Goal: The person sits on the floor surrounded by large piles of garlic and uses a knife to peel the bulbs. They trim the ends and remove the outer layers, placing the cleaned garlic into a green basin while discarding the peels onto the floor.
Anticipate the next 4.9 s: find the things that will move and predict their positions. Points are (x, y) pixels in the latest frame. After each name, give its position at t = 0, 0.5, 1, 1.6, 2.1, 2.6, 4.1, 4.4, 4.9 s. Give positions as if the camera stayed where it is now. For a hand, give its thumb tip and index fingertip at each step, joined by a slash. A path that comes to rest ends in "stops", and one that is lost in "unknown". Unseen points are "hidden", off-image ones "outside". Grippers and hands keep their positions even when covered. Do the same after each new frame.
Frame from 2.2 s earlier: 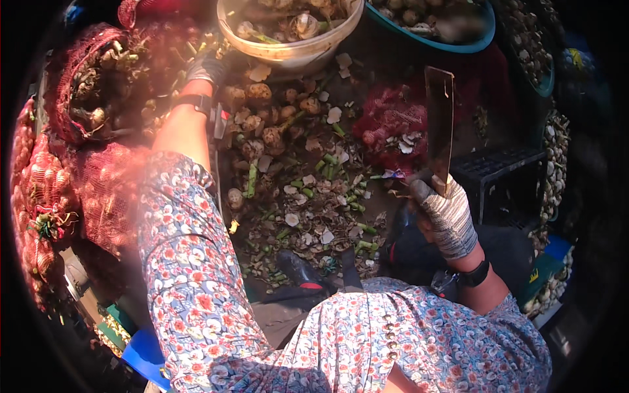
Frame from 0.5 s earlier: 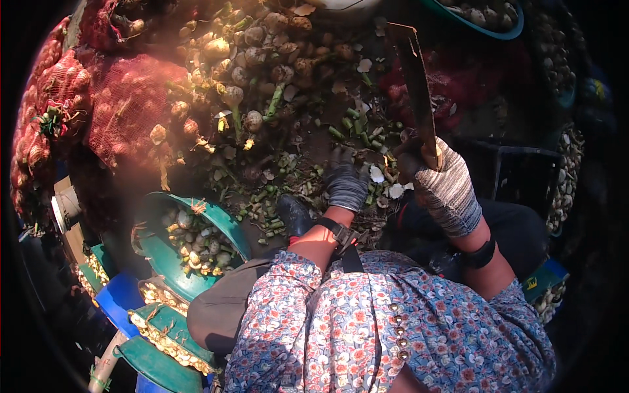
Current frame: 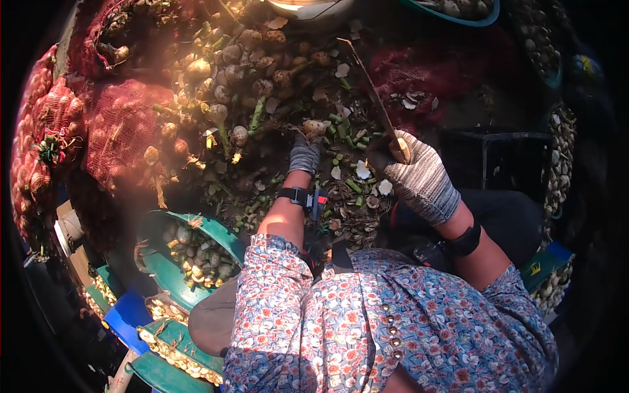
broad-bladed knife: (377, 103) (308, 141) (302, 240) (317, 218) (333, 161) (325, 172) (320, 182) (308, 153) (327, 139)
garlic bulb with straggly roots: (313, 129) (311, 169) (296, 197) (304, 208) (323, 210) (290, 216) hidden hidden hidden
left hand: (315, 143)/(300, 134) (337, 192)/(322, 155) (305, 222)/(307, 207) (320, 236)/(308, 210) (329, 227)/(307, 200) (293, 215)/(293, 198) (324, 200)/(322, 182) (321, 211)/(314, 185) (322, 219)/(314, 181)
right hand: (373, 166)/(375, 143) (341, 195)/(337, 159) (358, 238)/(354, 229) (364, 198)/(362, 188) (333, 227)/(321, 197) (364, 201)/(361, 183) (358, 197)/(357, 183) (327, 200)/(327, 185) (337, 191)/(336, 178)

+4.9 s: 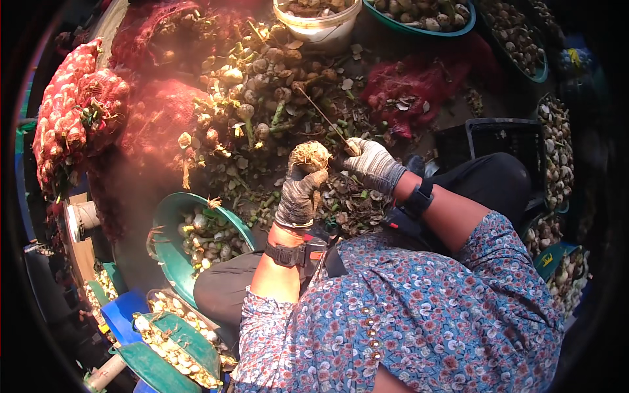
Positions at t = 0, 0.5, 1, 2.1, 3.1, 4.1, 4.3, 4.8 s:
broad-bladed knife: (328, 122) (307, 196) (351, 115) (322, 125) (296, 186) (311, 143) (300, 167) (321, 136)
garlic bulb: (310, 157) (309, 171) (289, 194) hidden hidden hidden hidden hidden
garlic bulb: (245, 112) (245, 112) (245, 112) (244, 109) (294, 158) (324, 177) (302, 171) hidden
left hand: (322, 174)/(316, 146) (317, 196)/(312, 175) (307, 218)/(290, 183) (259, 114)/(240, 113) (306, 174)/(291, 153) (314, 160)/(327, 154) (305, 175)/(309, 159) (225, 182)/(215, 161)
right hand: (337, 164)/(337, 156) (358, 190)/(352, 184) (375, 141)/(375, 134) (350, 147)/(351, 136) (343, 189)/(339, 177) (326, 190)/(315, 157) (338, 185)/(335, 162) (349, 161)/(352, 154)

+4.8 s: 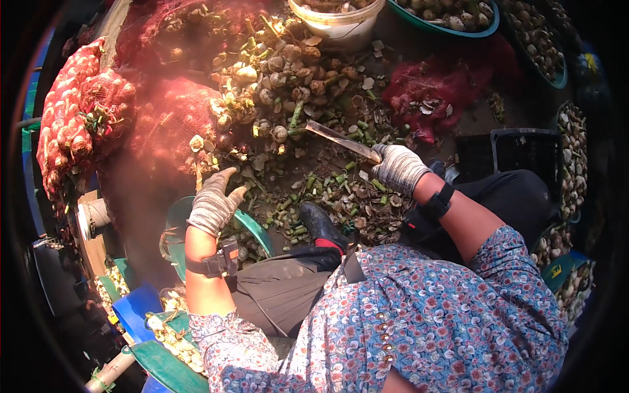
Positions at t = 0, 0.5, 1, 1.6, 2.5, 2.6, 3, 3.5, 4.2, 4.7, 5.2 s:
broad-bladed knife: (344, 142) (339, 139) (360, 150) (358, 119) (373, 137) (367, 119) (346, 126) (332, 150) (332, 197) (344, 138) (338, 167)
large garlic bulb: hidden (272, 133) (297, 175) (329, 154) (337, 207) (275, 201) hidden hidden hidden hidden hidden
small garlic bulb: hidden hidden hidden (293, 166) (293, 166) (293, 166) (293, 166) (300, 154) (320, 181) (341, 194) (305, 186)
left hand: (242, 191)/(231, 169) (295, 144)/(288, 129) (307, 176)/(304, 158) (337, 170)/(330, 141) (355, 228)/(341, 185) (303, 220)/(275, 182) (273, 171)/(260, 172) (315, 156)/(309, 148) (334, 198)/(322, 173) (355, 208)/(331, 160) (296, 191)/(297, 177)
right hand: (373, 171)/(375, 161) (370, 167)/(371, 158) (379, 171)/(384, 161) (353, 172)/(351, 158) (401, 157)/(402, 148) (396, 150)/(395, 138) (378, 157)/(378, 141) (367, 171)/(368, 157) (378, 192)/(369, 178) (347, 190)/(342, 178) (372, 195)/(369, 179)

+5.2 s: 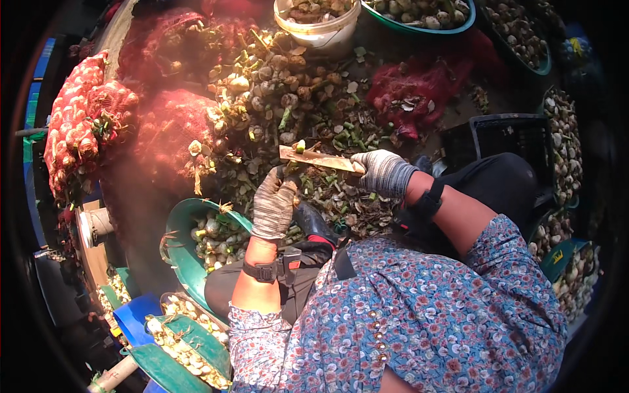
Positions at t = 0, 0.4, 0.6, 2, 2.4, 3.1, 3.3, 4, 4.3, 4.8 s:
broad-bladed knife: (322, 160) (331, 128) (337, 123) (351, 97) (309, 168) (324, 160) (354, 123) (325, 137) (310, 144) (338, 129)
garlic bulb: (287, 139) (287, 139) (288, 137) (309, 148) (308, 154) (309, 187) (248, 197) hidden hidden hidden
garlic bulb: hidden hidden hidden hidden hidden hidden hidden (220, 125) (226, 136) (301, 183)
left hand: (282, 181)/(284, 168) (261, 174)/(255, 160) (302, 140)/(288, 131) (303, 176)/(307, 147) (316, 188)/(318, 167) (326, 203)/(312, 173) (276, 221)/(250, 178) (234, 128)/(216, 127) (233, 131)/(229, 128) (303, 172)/(308, 165)
right hand: (355, 185)/(352, 171) (350, 160)/(355, 155) (349, 156)/(357, 153) (340, 151)/(343, 151) (354, 179)/(346, 166) (358, 171)/(360, 163) (378, 146)/(377, 139) (350, 156)/(352, 147) (343, 160)/(339, 147) (357, 158)/(362, 149)

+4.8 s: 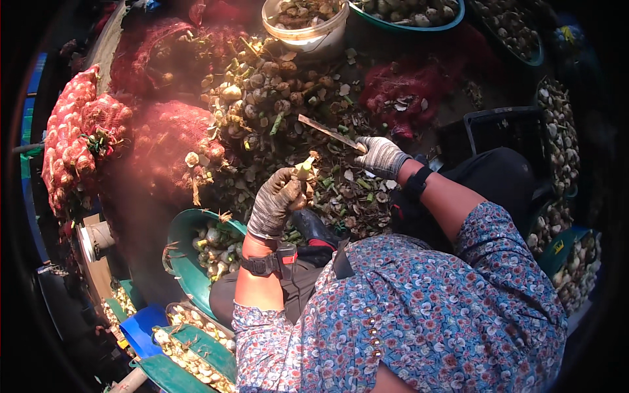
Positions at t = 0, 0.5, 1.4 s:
broad-bladed knife: (332, 134) (336, 116) (353, 141)
garlic bulb: (299, 191) (303, 164) (291, 207)
left hand: (299, 181)/(304, 173) (319, 178)/(309, 143) (314, 223)/(299, 195)
right hand: (353, 161)/(357, 152) (330, 156)/(334, 163) (380, 154)/(380, 148)

